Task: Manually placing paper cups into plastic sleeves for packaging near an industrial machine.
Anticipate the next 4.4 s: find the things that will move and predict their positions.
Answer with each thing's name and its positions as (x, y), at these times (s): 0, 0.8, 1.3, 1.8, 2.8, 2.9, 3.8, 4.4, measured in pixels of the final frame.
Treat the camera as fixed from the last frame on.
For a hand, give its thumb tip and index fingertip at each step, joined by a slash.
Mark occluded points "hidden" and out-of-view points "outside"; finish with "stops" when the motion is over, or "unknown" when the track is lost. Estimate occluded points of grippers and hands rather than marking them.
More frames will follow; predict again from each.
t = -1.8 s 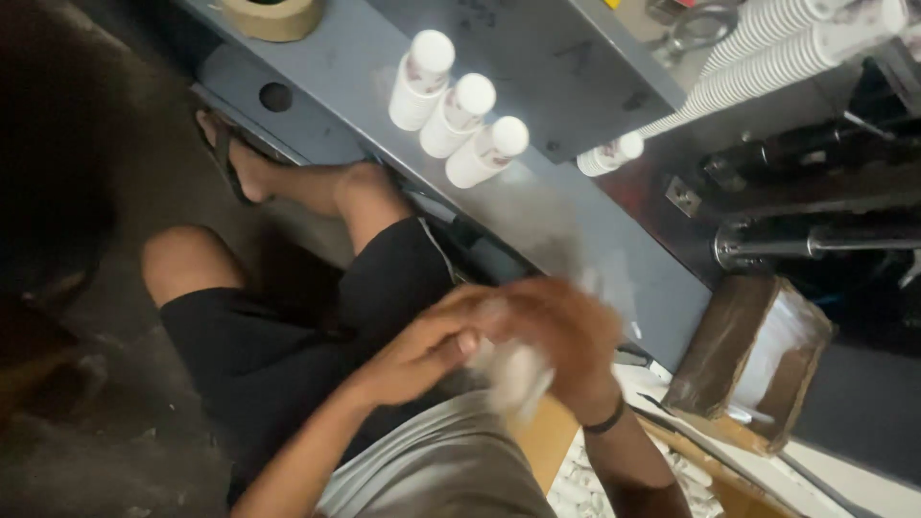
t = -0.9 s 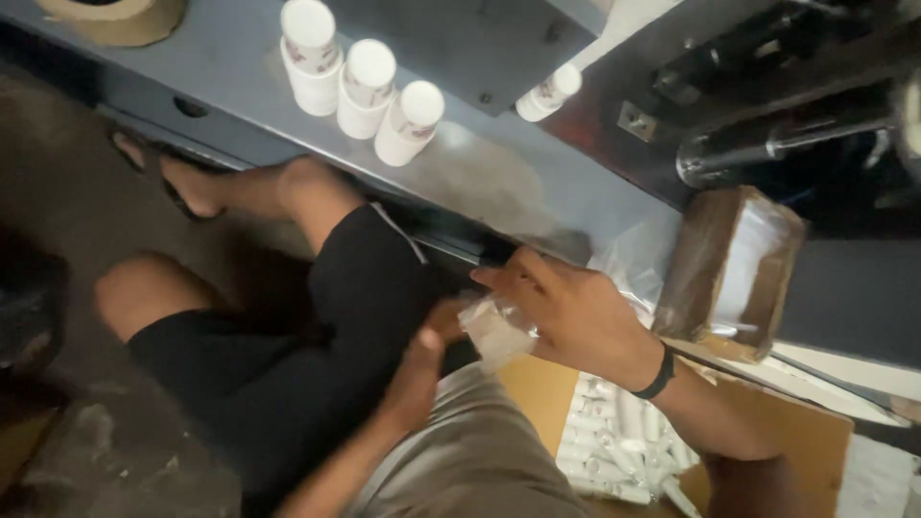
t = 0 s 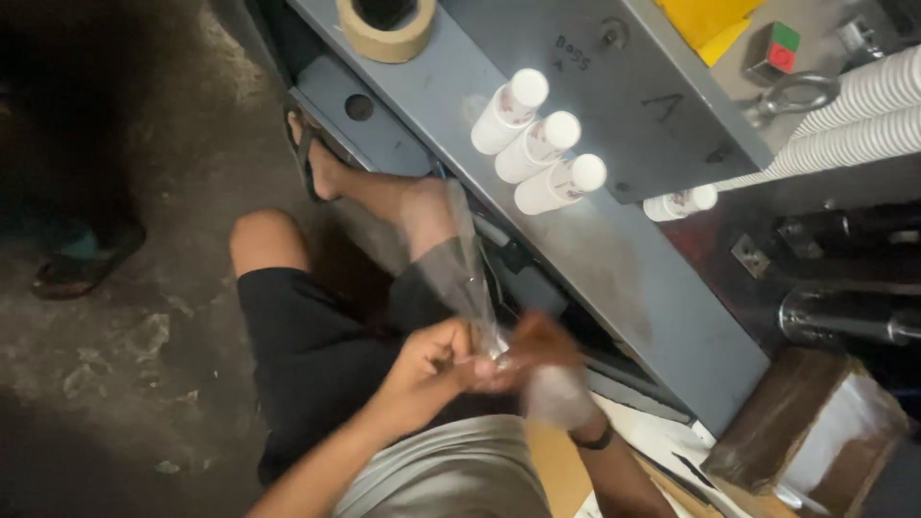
bunch of clear plastic sleeves: (555, 396) (646, 225) hidden hidden (522, 375) (562, 334) (570, 314) (571, 323)
short stack of paper cups: (558, 186) (607, 190) hidden hidden hidden hidden hidden hidden
clear plastic sleeve: (468, 266) (609, 115) hidden hidden hidden hidden hidden hidden
clear plastic sleeve: hidden hidden hidden hidden hidden hidden (415, 255) (512, 297)
left hand: (490, 369)/(460, 373) (578, 252)/(599, 235) (523, 301)/(535, 278) (507, 349)/(534, 320) (508, 338)/(472, 348) (449, 284)/(430, 301) (354, 231)/(349, 245) (499, 277)/(497, 279)
right hand: (536, 353)/(536, 350) (635, 226)/(642, 190) unknown

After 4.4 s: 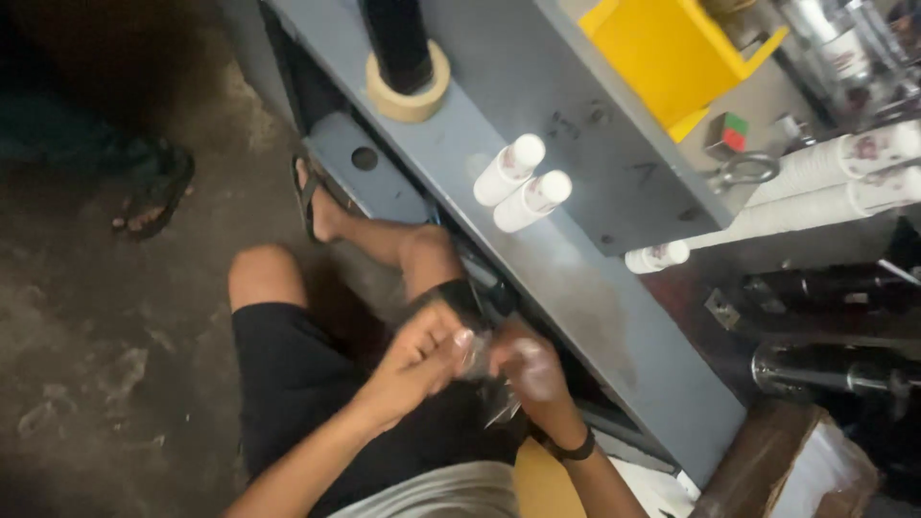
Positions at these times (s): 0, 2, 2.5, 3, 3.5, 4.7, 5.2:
bunch of clear plastic sleeves: (535, 370) outside outside (733, 206) (597, 215) outside (843, 269)
tall stack of paper cups: (820, 207) (820, 207) (820, 207) (820, 207) (820, 207) (820, 207) (827, 244)
long stack of paper cups: hidden outside outside (614, 204) (566, 185) outside hidden
left hand: (458, 336)/(457, 338) (570, 413)/(562, 400) (621, 279)/(606, 269) (555, 248)/(543, 199) (537, 226)/(510, 189) (570, 244)/(562, 234) (594, 287)/(573, 225)
right hand: (502, 364)/(483, 370) outside outside (638, 220)/(663, 174) (542, 211)/(579, 159) outside (764, 233)/(788, 193)

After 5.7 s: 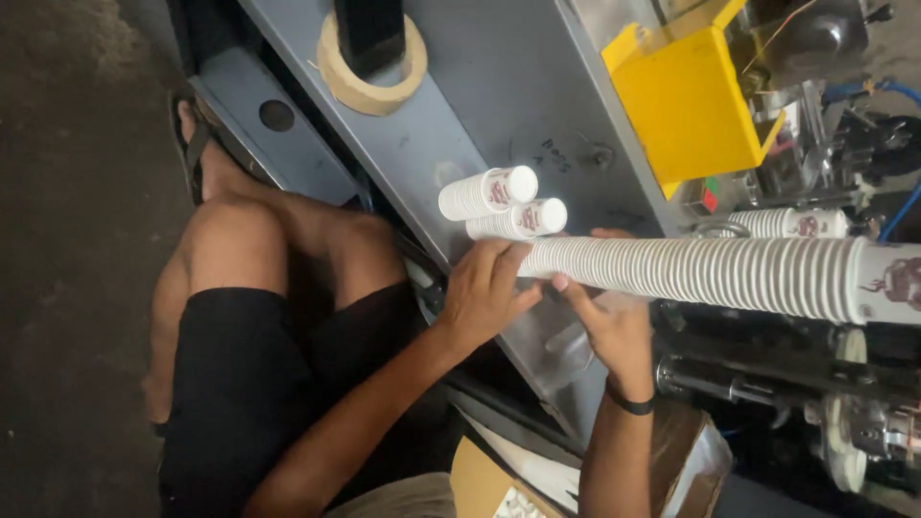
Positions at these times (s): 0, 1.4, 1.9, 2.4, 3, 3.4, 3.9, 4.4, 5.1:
bunch of clear plastic sleeves: (616, 304) (637, 278) (628, 282) (651, 313) (675, 338) (730, 366) (683, 358) (487, 433) (511, 448)
tall stack of paper cups: (719, 272) (748, 265) (737, 275) (639, 278) hidden hidden hidden hidden hidden
short stack of paper cups: hidden (521, 242) (521, 244) (540, 228) stops
small stack of paper cups: hidden hidden hidden hidden hidden (679, 330) (647, 298) stops
left hand: (538, 283)/(524, 243) (537, 260)/(520, 226) (536, 264)/(517, 225) (551, 293)/(536, 256) (563, 335)/(554, 294) (563, 329)/(552, 295) (578, 375)/(569, 320) (472, 422)/(453, 420) (479, 395)/(473, 393)
right hand: (561, 280)/(591, 238) (579, 252)/(604, 215) (568, 259)/(606, 211) (586, 296)/(619, 253) (602, 335)/(639, 292) (619, 336)/(664, 301) (633, 335)/(684, 322) (465, 446)/(476, 409) (519, 429)/(482, 413)

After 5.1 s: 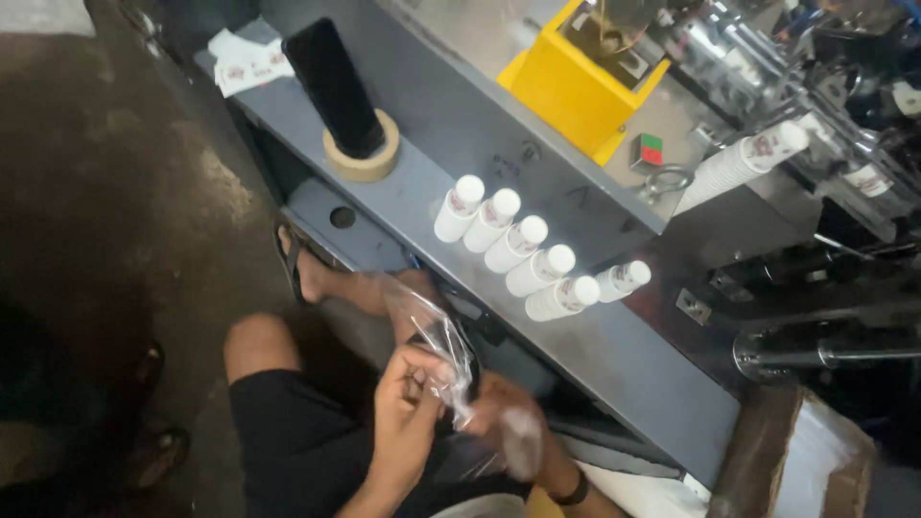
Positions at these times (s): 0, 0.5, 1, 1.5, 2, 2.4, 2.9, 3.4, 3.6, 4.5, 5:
bunch of clear plastic sleeves: (520, 439) (616, 335) (506, 443) (546, 389) (551, 420) (515, 428) (535, 422) (543, 385) (619, 301) (561, 403) (573, 425)
short stack of paper cups: (540, 270) (540, 270) (540, 270) (540, 270) (540, 270) (540, 270) (540, 270) (540, 270) (556, 266) (480, 399) outside
short stack of paper cups: (561, 299) (564, 278) (551, 397) (477, 409) hidden hidden hidden hidden hidden hidden hidden
clear plastic sleeve: (432, 331) (525, 266) (578, 405) (494, 411) hidden hidden hidden hidden hidden hidden hidden
clear plastic sleeve: hidden hidden hidden hidden hidden (484, 416) (456, 365) (528, 249) (570, 181) (489, 390) outside
left hand: (452, 383)/(448, 383) (562, 323)/(577, 308) (491, 384)/(496, 363) (492, 379)/(498, 353) (520, 417)/(538, 414) (454, 389)/(444, 401) (456, 405)/(441, 409) (517, 369)/(502, 359) (550, 294)/(563, 279) (494, 381)/(494, 346) (501, 410)/(525, 403)
right hand: (519, 417)/(488, 413) (612, 309)/(598, 280) (493, 428)/(495, 421) (528, 389)/(533, 363) (545, 449)/(541, 375) (518, 446)/(511, 406) (506, 456)/(502, 442) (543, 364)/(549, 348) (623, 277)/(612, 245) (503, 390)/(506, 361) (583, 449)/(571, 371)

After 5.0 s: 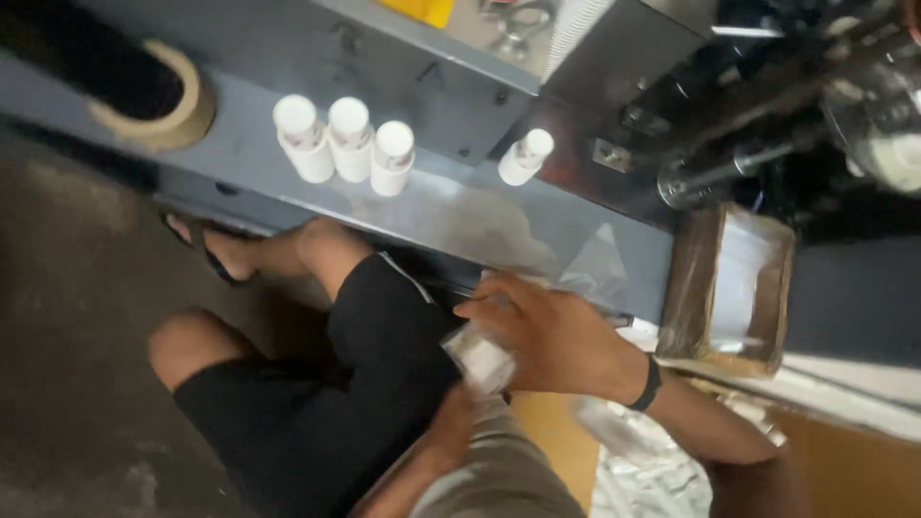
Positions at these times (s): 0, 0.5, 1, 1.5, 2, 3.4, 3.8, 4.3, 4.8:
bunch of clear plastic sleeves: (481, 357) (422, 375) (485, 354) (387, 334) (430, 239) (467, 365) (479, 312) (446, 363) (421, 304)
short stack of paper cups: (391, 158) (391, 158) (391, 158) (391, 158) (391, 215) hidden hidden hidden hidden
clear plastic sleeve: hidden (373, 386) (371, 304) (322, 298) (388, 180) hidden hidden hidden hidden
clear plastic sleeve: hidden hidden hidden hidden hidden (442, 354) (292, 349) (247, 313) (298, 288)
left hand: (420, 355)/(446, 337) (337, 371)/(349, 390) (395, 376)/(382, 385) (369, 318)/(362, 318) (369, 290)/(387, 254) (456, 369)/(454, 374) (222, 367)/(235, 380) (368, 347)/(364, 345) (379, 344)/(370, 345)
right hand: (499, 376)/(464, 302) (419, 381)/(413, 350) (418, 418)/(409, 395) (402, 330)/(383, 310) (423, 250)/(419, 220) (454, 405)/(447, 327) (456, 322)/(466, 317) (419, 356)/(413, 351) (379, 338)/(394, 314)

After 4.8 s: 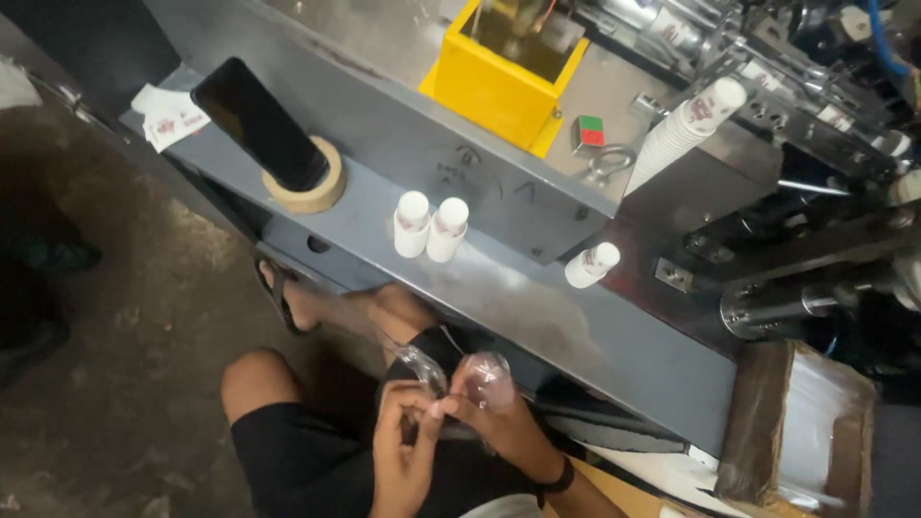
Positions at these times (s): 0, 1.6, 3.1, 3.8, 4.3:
bunch of clear plastic sleeves: (488, 381) (485, 242) outside (859, 289) (622, 330)
short stack of paper cups: (448, 230) (449, 223) (478, 393) hidden hidden
long stack of paper cups: hidden hidden outside outside (633, 285)
clear plastic sleeve: (389, 342) (391, 131) (487, 396) hidden hidden
left hand: (441, 410)/(433, 408) (437, 268)/(451, 238) (551, 513)/(552, 503) (533, 342)/(517, 297) (493, 290)/(500, 276)
right hand: (447, 403)/(462, 385) (485, 227)/(465, 192) outside (701, 329)/(736, 275) (595, 299)/(612, 267)

